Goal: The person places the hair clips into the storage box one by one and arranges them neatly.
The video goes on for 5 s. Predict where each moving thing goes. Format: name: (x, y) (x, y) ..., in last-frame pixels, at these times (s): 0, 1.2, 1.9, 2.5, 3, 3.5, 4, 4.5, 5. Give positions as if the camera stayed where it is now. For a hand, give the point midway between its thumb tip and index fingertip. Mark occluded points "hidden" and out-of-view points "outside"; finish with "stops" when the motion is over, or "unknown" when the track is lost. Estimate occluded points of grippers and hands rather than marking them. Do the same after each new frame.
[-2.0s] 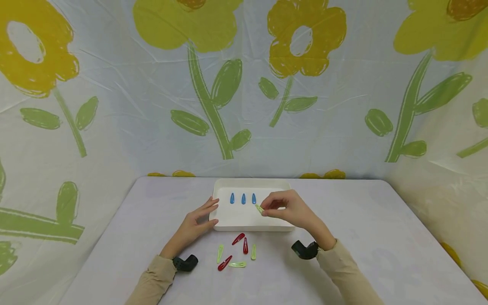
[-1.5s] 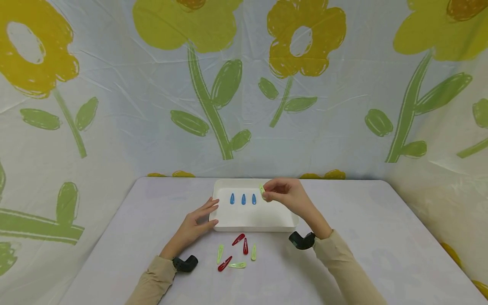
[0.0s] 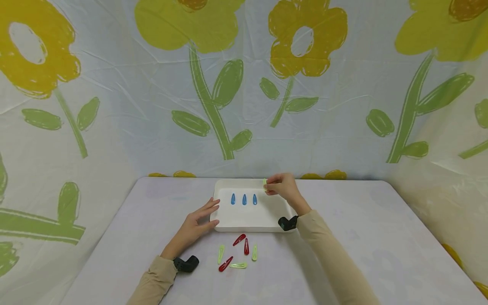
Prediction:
light green hair clip: (265, 184) (265, 199) (265, 199) (265, 199) (265, 199) hidden hidden hidden (265, 200)
right hand: (267, 185) (267, 200) (268, 202) (268, 202) (269, 203) (264, 200) (254, 201) (243, 221) (240, 251)

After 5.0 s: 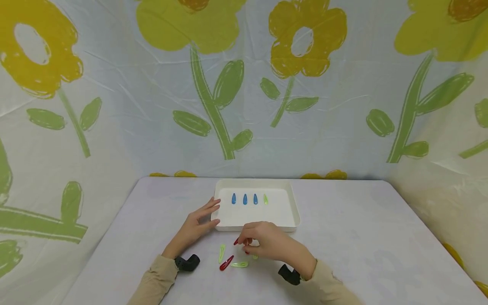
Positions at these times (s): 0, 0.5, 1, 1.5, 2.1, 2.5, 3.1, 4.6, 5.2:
light green hair clip: (240, 264) (240, 264) (236, 264) (237, 265) (236, 267) (236, 268) (237, 270) (243, 245) (247, 226)
right hand: (241, 250) (240, 268) (242, 270) (242, 270) (243, 271) (245, 272) (242, 272) (247, 249) (252, 232)

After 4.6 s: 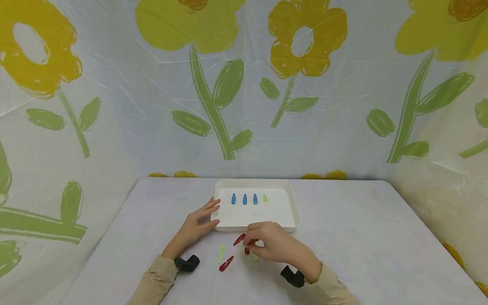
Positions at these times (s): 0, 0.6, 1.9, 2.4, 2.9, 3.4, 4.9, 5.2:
light green hair clip: (243, 246) (247, 227) (269, 188) (272, 175) (272, 168) (273, 172) (273, 197) (274, 197)
right hand: (247, 250) (252, 232) (272, 192) (275, 178) (276, 170) (277, 174) (280, 198) (280, 199)

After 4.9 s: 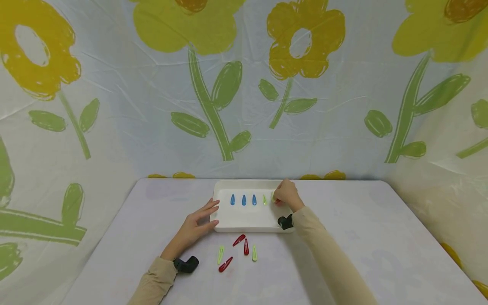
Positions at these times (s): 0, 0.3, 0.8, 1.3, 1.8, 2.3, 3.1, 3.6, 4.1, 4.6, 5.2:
right hand: (279, 199) (279, 199) (278, 202) (279, 202) (279, 202) (274, 199) (269, 192) (264, 193) (256, 201) (246, 210) (228, 232)

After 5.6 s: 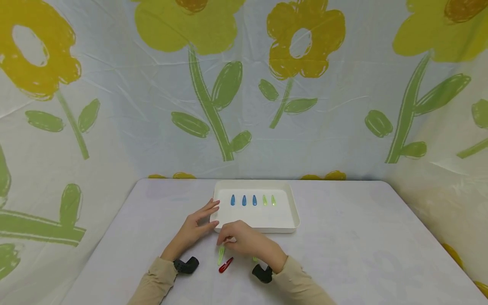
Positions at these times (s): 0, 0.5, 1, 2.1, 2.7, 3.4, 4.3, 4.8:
light green hair clip: (221, 254) (220, 258) (219, 258) (216, 255) (213, 251) (213, 235) (216, 227) (219, 223)
right hand: (222, 246) (221, 256) (221, 257) (220, 255) (217, 252) (216, 239) (220, 231) (222, 227)

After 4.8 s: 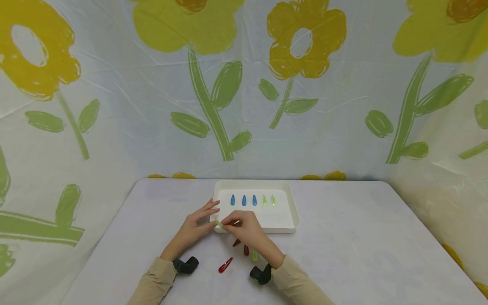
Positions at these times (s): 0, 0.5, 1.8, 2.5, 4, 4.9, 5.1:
light green hair clip: (219, 223) (223, 218) (233, 207) (231, 211) stops
right hand: (222, 227) (225, 221) (236, 205) (234, 212) (233, 211) (247, 205) (252, 211)

